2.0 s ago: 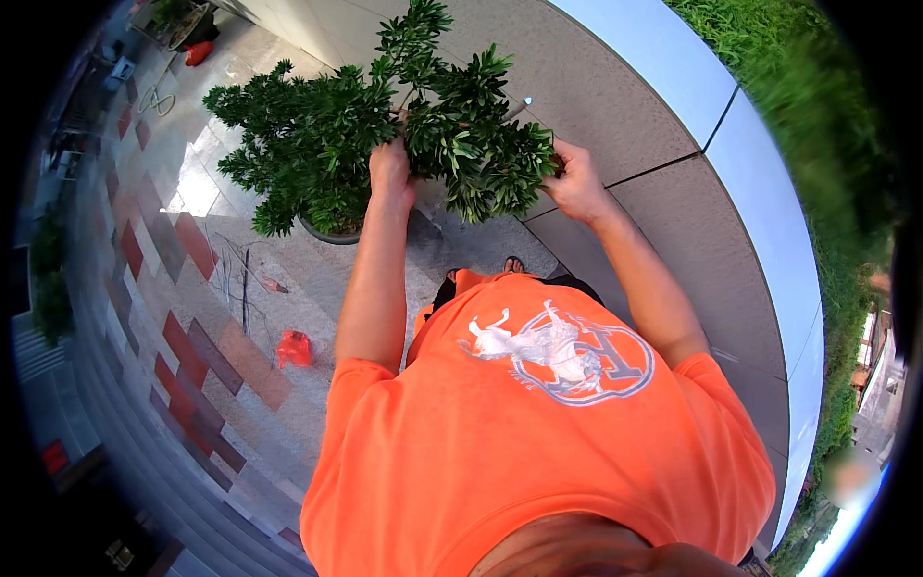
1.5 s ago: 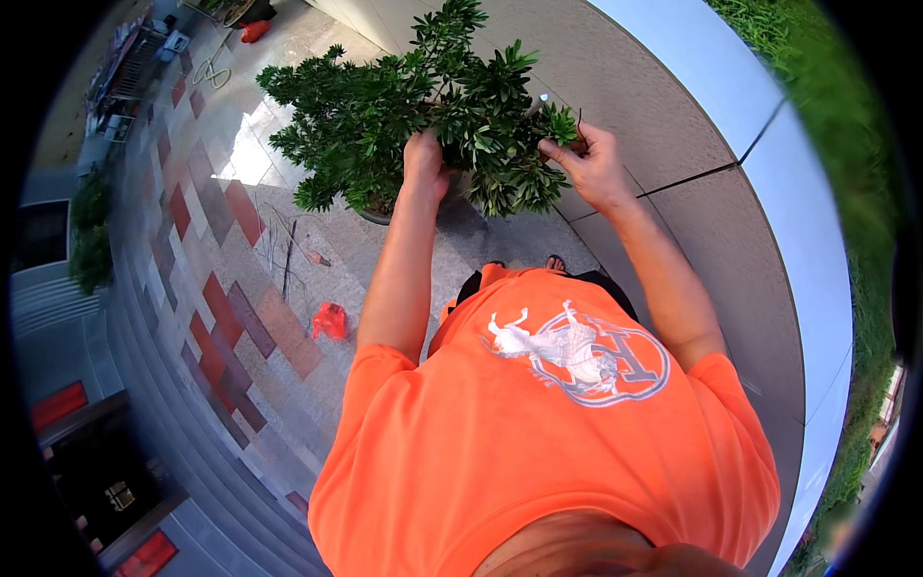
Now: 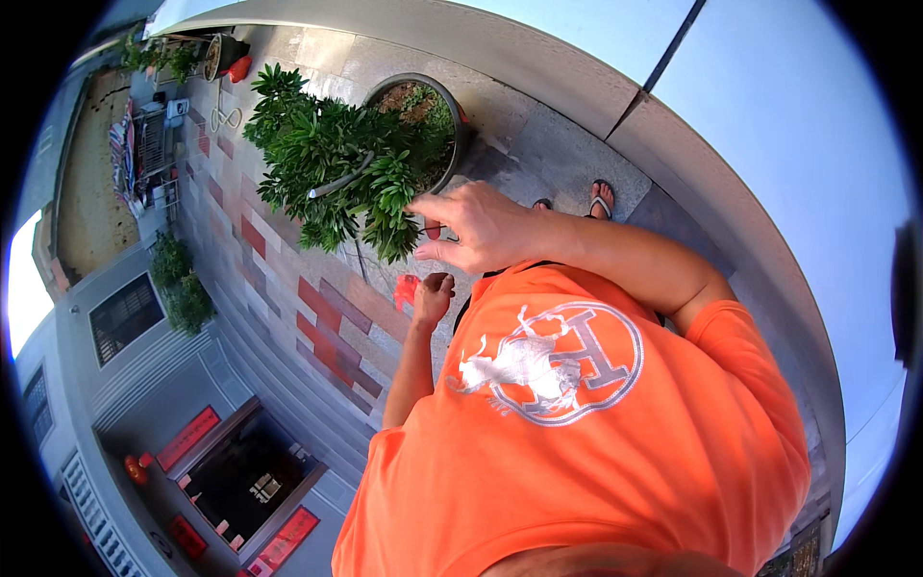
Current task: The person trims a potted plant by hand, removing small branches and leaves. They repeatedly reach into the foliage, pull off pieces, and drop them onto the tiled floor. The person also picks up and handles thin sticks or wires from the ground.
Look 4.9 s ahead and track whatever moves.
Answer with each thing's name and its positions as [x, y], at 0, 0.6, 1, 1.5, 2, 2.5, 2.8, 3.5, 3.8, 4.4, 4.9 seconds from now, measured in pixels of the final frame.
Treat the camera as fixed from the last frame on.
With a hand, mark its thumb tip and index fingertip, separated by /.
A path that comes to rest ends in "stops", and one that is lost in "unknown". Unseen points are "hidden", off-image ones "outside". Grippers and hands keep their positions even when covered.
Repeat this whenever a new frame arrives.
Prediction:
short thin dark wire: [431, 228] [525, 163] [545, 224] [495, 229] hidden hidden hidden [424, 323] [419, 326] [334, 301] [305, 312]
left hand: [449, 277]/[450, 278] [465, 287]/[465, 286] [455, 320]/[458, 321] [423, 308]/[428, 307] [393, 321]/[396, 320] [343, 295]/[342, 288] [360, 297]/[362, 290] [359, 290]/[363, 288] [362, 295]/[367, 293] [332, 293]/[339, 288] [306, 320]/[311, 317]
right hand: [426, 254]/[415, 216] [520, 148]/[497, 171] [538, 197]/[529, 213] [481, 215]/[486, 228] [451, 250]/[466, 257] [430, 309]/[446, 310] [427, 316]/[442, 319] [419, 324]/[423, 325] [415, 327]/[417, 323] [335, 306]/[339, 307] [304, 312]/[307, 309]

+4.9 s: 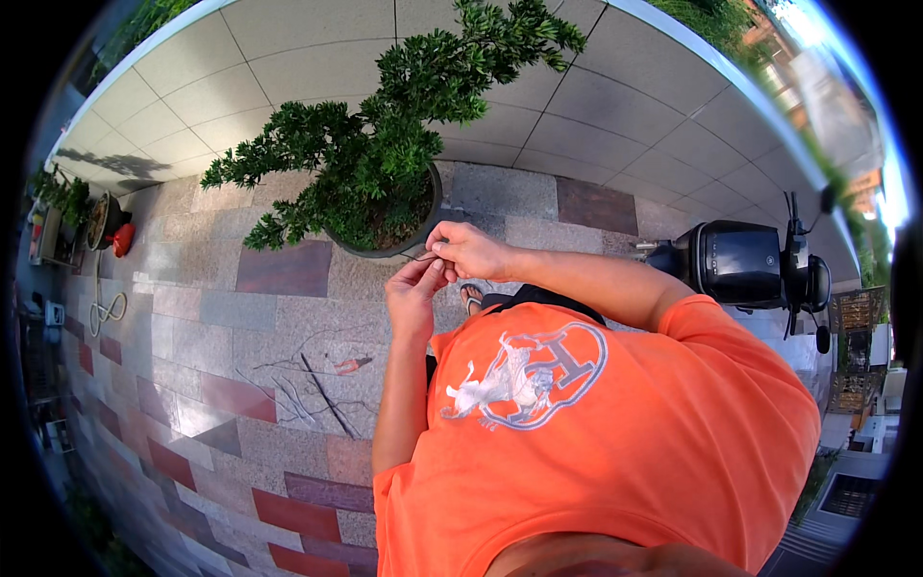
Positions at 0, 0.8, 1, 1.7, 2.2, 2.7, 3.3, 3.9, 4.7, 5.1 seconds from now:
short thin dark wire: [430, 252] [440, 249] [443, 250] [443, 262] [449, 263] [559, 120] [565, 5] [549, 11] stops
left hand: [439, 261]/[443, 255] [436, 258]/[438, 254] [442, 256]/[442, 252] [450, 253]/[451, 255] [453, 255]/[457, 259] [448, 173]/[451, 181] [447, 50]/[423, 46] [473, 50]/[451, 30] [464, 61]/[451, 55] [461, 65]/[450, 57]
right hand: [433, 245]/[429, 251] [446, 247]/[447, 258] [451, 245]/[452, 255] [460, 252]/[458, 252] [465, 261]/[468, 260] [552, 125]/[573, 147] [566, 10]/[565, 17] [546, 13]/[545, 21] stops

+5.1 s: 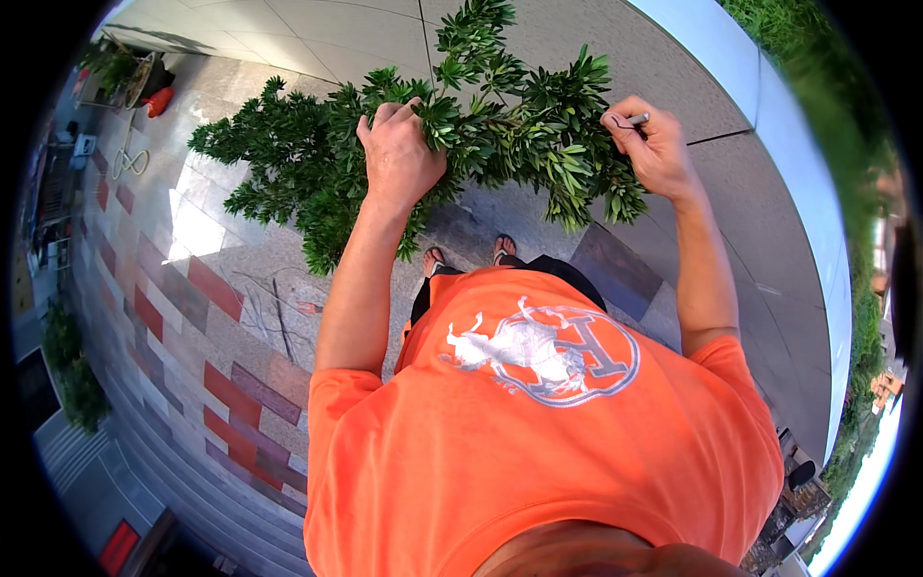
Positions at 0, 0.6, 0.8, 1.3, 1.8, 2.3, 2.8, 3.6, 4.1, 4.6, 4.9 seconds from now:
short thin dark wire: [620, 124] [599, 75] [576, 42] outside outside outside outside hidden hidden hidden hidden
silver metal rod: [636, 120] [619, 66] [594, 30] outside outside outside hidden hidden hidden hidden hidden
left hand: [436, 144]/[425, 124] [432, 143]/[427, 126] [435, 141]/[437, 124] [434, 144]/[429, 127] [436, 138]/[424, 129] [434, 134]/[426, 122] [405, 148]/[326, 110] [490, 145]/[454, 117] [518, 110]/[429, 76] [537, 112]/[449, 65] [514, 100]/[461, 67]
right hand: [609, 118]/[610, 126] [585, 73]/[607, 91] [559, 45]/[599, 68] [507, 4]/[548, 21] outside outside outside outside outside outside outside

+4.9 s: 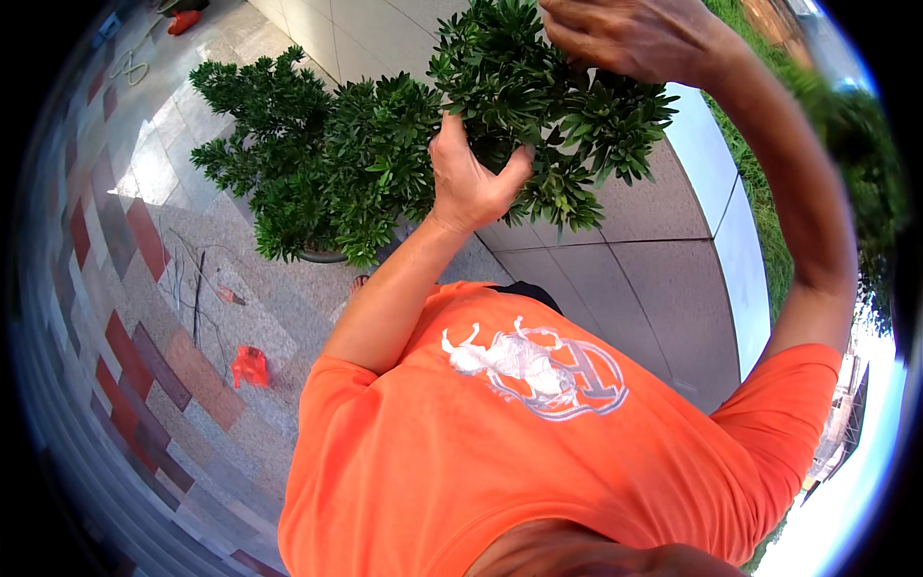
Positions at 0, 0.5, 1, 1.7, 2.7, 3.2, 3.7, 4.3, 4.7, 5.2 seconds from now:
short thin dark wire: hidden hidden hidden [598, 105] [680, 152] [706, 172] hidden hidden hidden [554, 362]
silver metal rod: hidden hidden hidden [604, 85] [649, 102] [664, 114] [665, 117] [687, 133] [704, 143] hidden
left hand: [522, 147]/[490, 102] [510, 153]/[480, 117] [510, 137]/[471, 102] [500, 131]/[470, 120] [494, 162]/[458, 100] [387, 233]/[386, 216] [339, 262]/[336, 256] [284, 230]/[289, 226] [221, 211]/[225, 211] [184, 191]/[188, 191]
right hand: [579, 38]/[596, 25] [569, 47]/[592, 32] [591, 61]/[609, 49] [600, 82]/[640, 66] [650, 101]/[647, 71] [738, 105]/[713, 94] [695, 103]/[686, 92] [706, 116]/[705, 114] [766, 190]/[759, 208] [556, 361]/[538, 369]

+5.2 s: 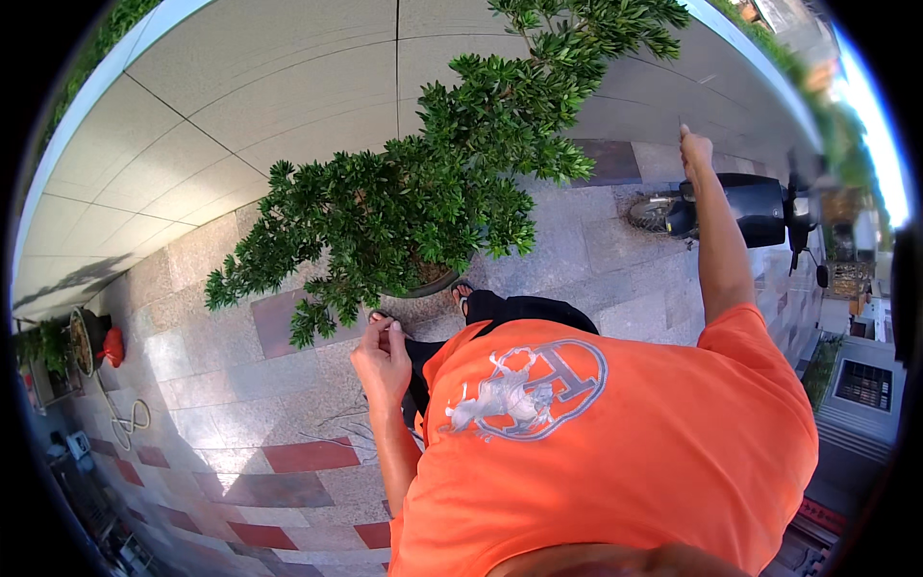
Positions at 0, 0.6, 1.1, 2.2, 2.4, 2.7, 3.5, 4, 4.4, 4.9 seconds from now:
short thin dark wire: [681, 127] [442, 346] [279, 404] [206, 481] [188, 471] [184, 477] outside outside outside outside
left hand: [394, 325]/[393, 324] [310, 350]/[313, 345] [280, 398]/[290, 395] [203, 484]/[207, 484] [187, 480]/[193, 478] [184, 482]/[188, 479] outside outside outside outside
right hand: [680, 125]/[679, 139] [438, 364]/[445, 368] [276, 408]/[276, 392] [209, 486]/[206, 484] [191, 479]/[195, 479] [185, 485]/[186, 485] outside outside outside outside

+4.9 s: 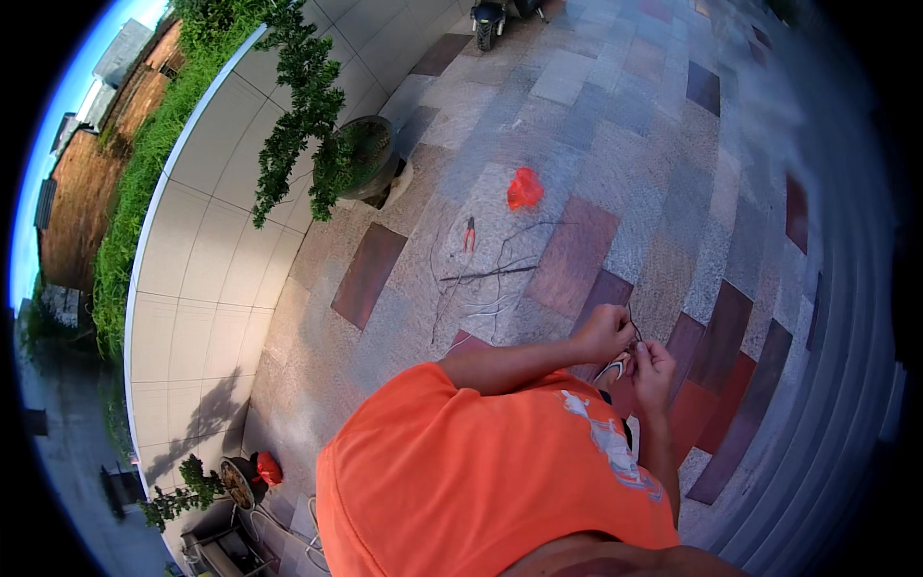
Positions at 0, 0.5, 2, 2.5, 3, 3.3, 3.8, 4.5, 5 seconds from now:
short thin dark wire: [635, 329] [713, 263] [719, 170] [711, 164] [716, 170] [718, 171] [720, 169] [715, 163] [689, 146]
left hand: [633, 326]/[624, 332] [706, 259]/[705, 271] [708, 164]/[712, 177] [702, 156]/[707, 169] [707, 152]/[710, 163] [709, 153]/[711, 169] [715, 155]/[717, 164] [703, 145]/[706, 156] [679, 130]/[686, 140]
right hand: [639, 343]/[631, 348] [723, 278]/[716, 281] [728, 175]/[727, 184] [719, 171]/[721, 182] [723, 174]/[721, 183] [724, 175]/[721, 186] [727, 174]/[725, 185] [727, 171]/[721, 181] [704, 156]/[699, 167]

